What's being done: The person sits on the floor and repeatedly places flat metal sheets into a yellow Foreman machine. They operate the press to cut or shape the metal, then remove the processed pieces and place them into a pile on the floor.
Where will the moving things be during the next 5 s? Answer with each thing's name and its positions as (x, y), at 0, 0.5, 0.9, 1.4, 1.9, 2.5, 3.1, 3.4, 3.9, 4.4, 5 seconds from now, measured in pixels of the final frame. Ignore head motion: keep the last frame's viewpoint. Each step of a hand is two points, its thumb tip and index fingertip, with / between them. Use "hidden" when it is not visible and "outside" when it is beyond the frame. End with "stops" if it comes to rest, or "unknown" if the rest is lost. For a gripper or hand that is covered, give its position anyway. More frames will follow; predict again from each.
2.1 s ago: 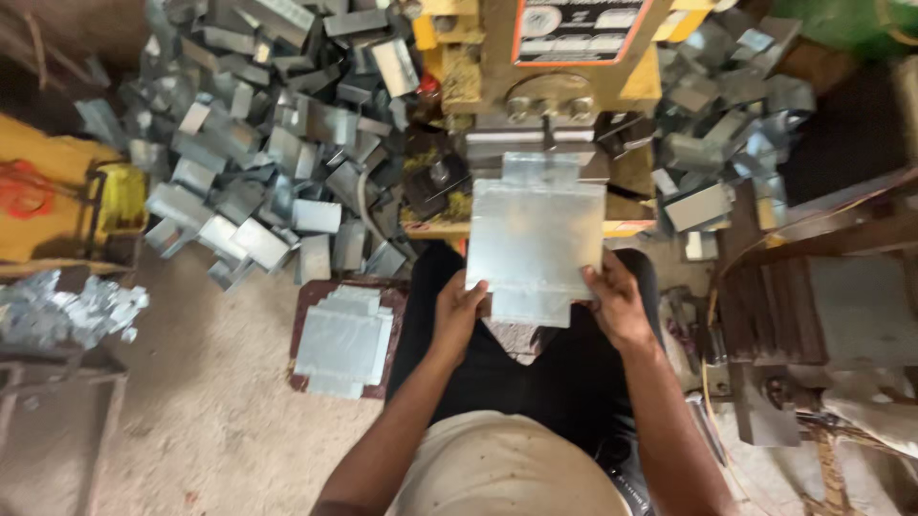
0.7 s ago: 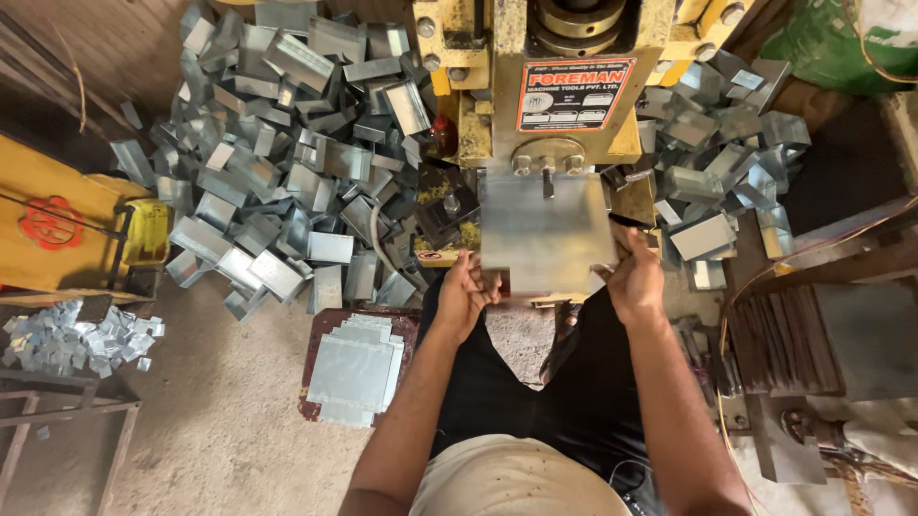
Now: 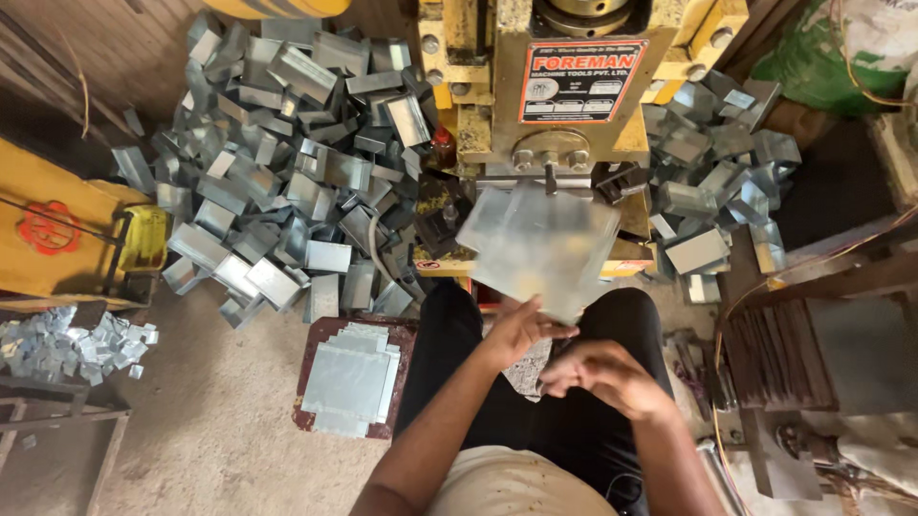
notched galvanized metal sheet: (539, 247) (545, 247) (540, 244) (539, 240) (557, 228) (533, 234) (535, 228) (530, 211) (582, 264) (537, 226) (539, 217)
left hand: (535, 301)/(547, 281) (499, 288)/(503, 282) (482, 284)/(490, 272) (464, 276)/(485, 273) (496, 272)/(522, 272) (494, 270)/(496, 258) (514, 308)/(523, 301) (535, 229)/(538, 246) (471, 243)/(524, 258) (493, 265)/(490, 262) (498, 253)/(474, 250)
right hand: (589, 361)/(565, 353) (615, 286)/(598, 278) (629, 266)/(594, 263) (635, 263)/(592, 261) (624, 232)/(610, 226) (550, 277)/(538, 286) (552, 277)/(544, 278) (588, 277)/(566, 280) (652, 258)/(642, 239) (558, 262)/(587, 224) (563, 251)/(592, 226)

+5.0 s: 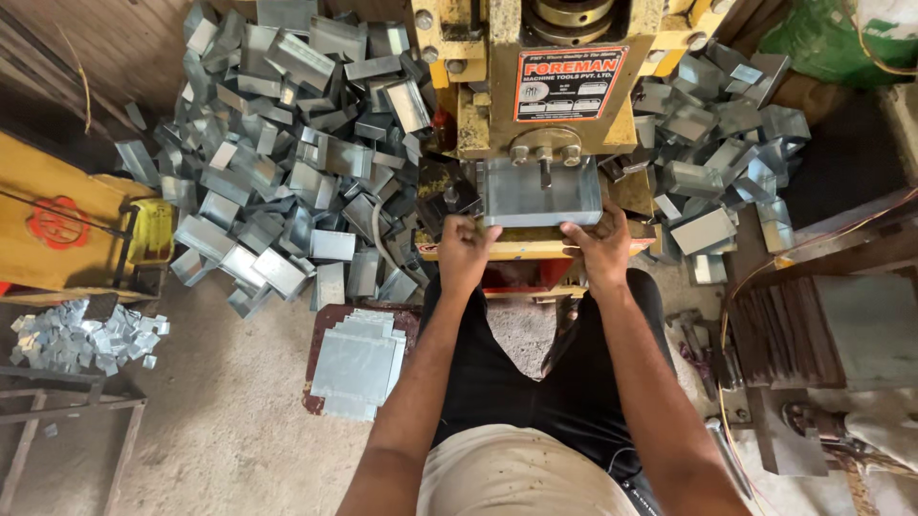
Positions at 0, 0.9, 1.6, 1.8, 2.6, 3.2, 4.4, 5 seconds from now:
notched galvanized metal sheet: (541, 192) (734, 236) hidden hidden hidden hidden hidden hidden
notched galvanized metal sheet: (356, 365) (356, 365) (356, 365) (350, 366) (372, 247) (550, 227) (546, 207) (587, 224)
left hand: (500, 229)/(476, 227) (449, 326)/(447, 310) (360, 401)/(343, 426) (353, 399)/(343, 428) (328, 311)/(330, 299) (483, 283)/(499, 285) (469, 244)/(505, 262) (519, 275)/(557, 255)
right hand: (566, 226)/(595, 200) (753, 286)/(727, 271) (721, 292)/(718, 314) (720, 272)/(705, 292) (569, 300)/(551, 305) (604, 263)/(599, 241) (632, 199)/(613, 191) (596, 329)/(575, 317)

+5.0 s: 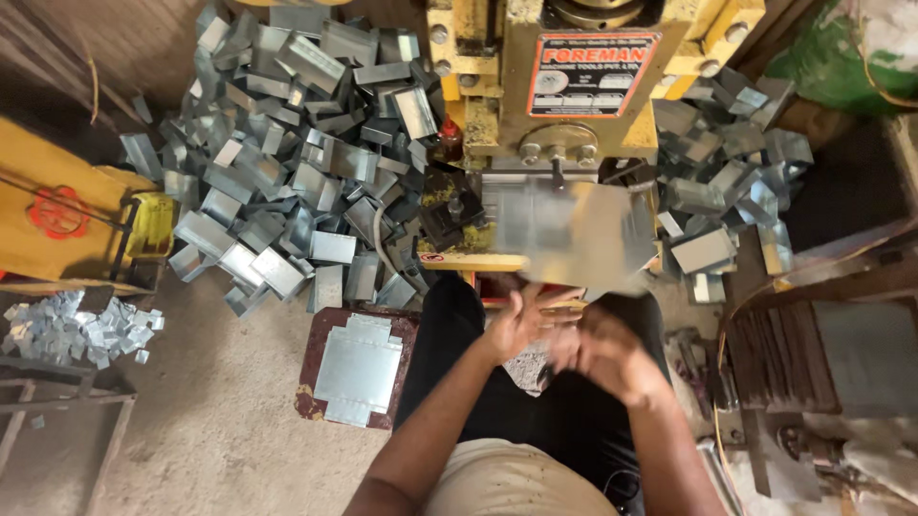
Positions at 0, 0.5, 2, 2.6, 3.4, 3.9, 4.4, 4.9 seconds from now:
notched galvanized metal sheet: (581, 236) (533, 234) (564, 224) (524, 220) (531, 222) (528, 219) (532, 198) (555, 266)
left hand: (513, 284)/(551, 265) (481, 259)/(481, 253) (488, 258)/(515, 255) (490, 264)/(478, 240) (487, 257)/(484, 235) (493, 302)/(511, 293) (525, 279)/(524, 285) (515, 271)/(523, 285)
right hand: (588, 339)/(568, 327) (598, 273)/(589, 259) (602, 250)/(600, 234) (543, 271)/(530, 274) (543, 268)/(537, 273) (541, 267)/(540, 271) (551, 268)/(550, 270) (639, 246)/(588, 236)

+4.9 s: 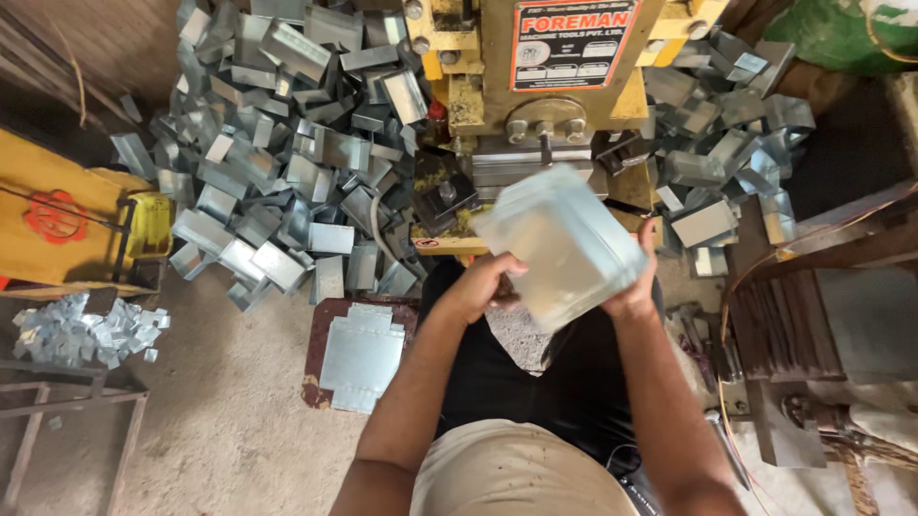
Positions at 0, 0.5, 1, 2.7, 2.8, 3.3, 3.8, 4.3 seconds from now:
notched galvanized metal sheet: (559, 247) (537, 187) (536, 180) hidden hidden hidden hidden hidden
notched galvanized metal sheet: (361, 358) (361, 358) (361, 358) (347, 361) (354, 368) (373, 359) (383, 351) (365, 351)
left hand: (519, 251)/(527, 265) (495, 234)/(491, 226) (489, 219)/(471, 204) (383, 349)/(350, 326) (393, 377)/(356, 347) (385, 365)/(333, 347) (425, 368)/(404, 335) (389, 367)/(375, 352)
right hand: (645, 224)/(594, 216) (560, 230)/(595, 191) (563, 217)/(593, 184) (725, 251)/(703, 258) (707, 266)/(680, 278) (617, 295)/(594, 309) (588, 290)/(562, 298) (594, 289)/(568, 295)

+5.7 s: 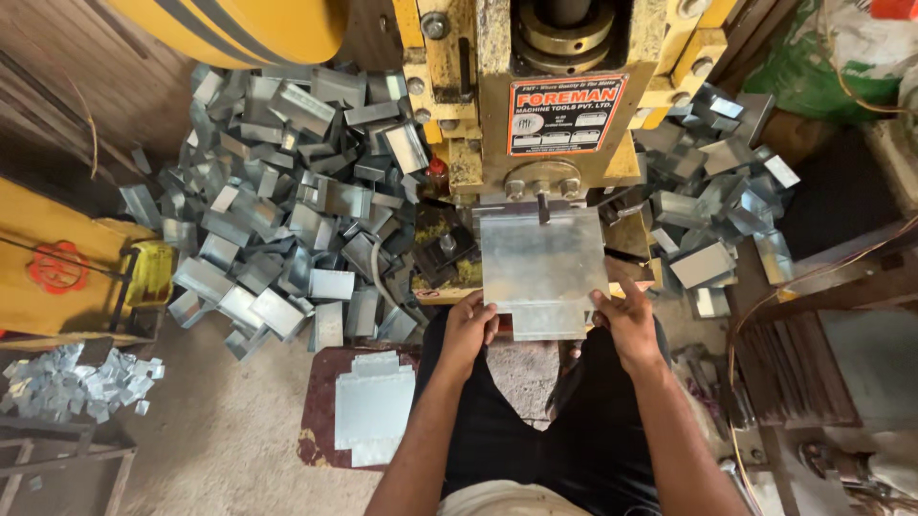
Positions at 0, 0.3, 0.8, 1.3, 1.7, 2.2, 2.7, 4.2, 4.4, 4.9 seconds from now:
notched galvanized metal sheet: (542, 267) (545, 264) (575, 263) (549, 272) (543, 258) (549, 259) (569, 248) (540, 236) (551, 245) (546, 250)
left hand: (493, 301)/(502, 293) (481, 287)/(500, 291) (482, 296)/(521, 288) (509, 296)/(502, 285) (489, 302)/(500, 298) (478, 289)/(499, 295) (491, 286)/(516, 284) (543, 253)/(551, 274) (549, 276)/(553, 302) (490, 285)/(498, 267)
right hand: (594, 293)/(604, 261) (626, 272)/(608, 256) (622, 275)/(619, 259) (633, 305)/(635, 288) (626, 289)/(603, 283) (650, 278)/(611, 276) (617, 256)/(611, 244) (599, 296)/(577, 301) (634, 285)/(595, 284) (574, 288)/(609, 252)

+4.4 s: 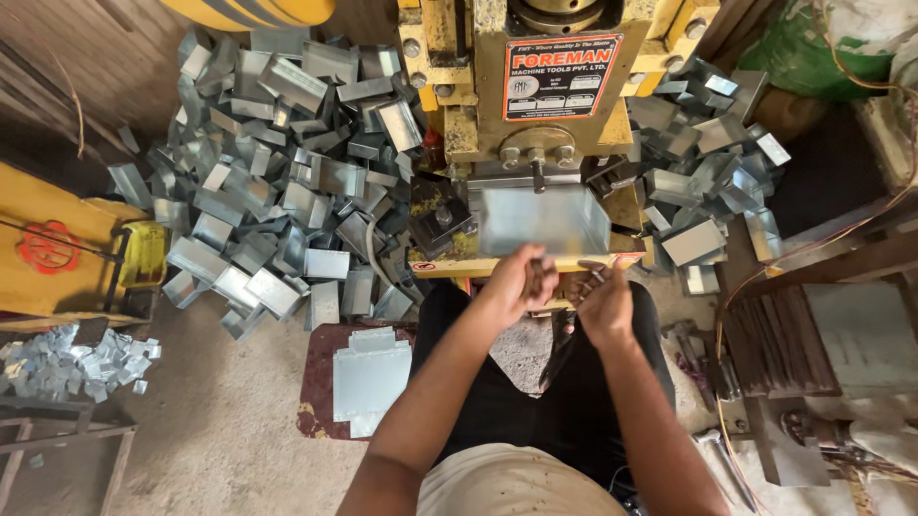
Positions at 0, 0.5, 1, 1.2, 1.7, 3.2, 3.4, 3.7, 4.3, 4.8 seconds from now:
left hand: (537, 250)/(541, 275) (478, 258)/(487, 241) (488, 242)/(485, 230) (487, 244)/(474, 222) (491, 243)/(460, 229) (415, 390)/(411, 374) (413, 397)/(417, 383) (414, 423)/(417, 413) (355, 404)/(317, 381) (325, 402)/(305, 392)
right hand: (621, 259)/(583, 258) (561, 262)/(597, 226) (547, 246)/(587, 206) (545, 242)/(580, 209) (547, 242)/(599, 208) (717, 307)/(713, 323) (718, 311)/(715, 324) (707, 307)/(704, 321) (691, 305)/(673, 315) (641, 285)/(612, 300)

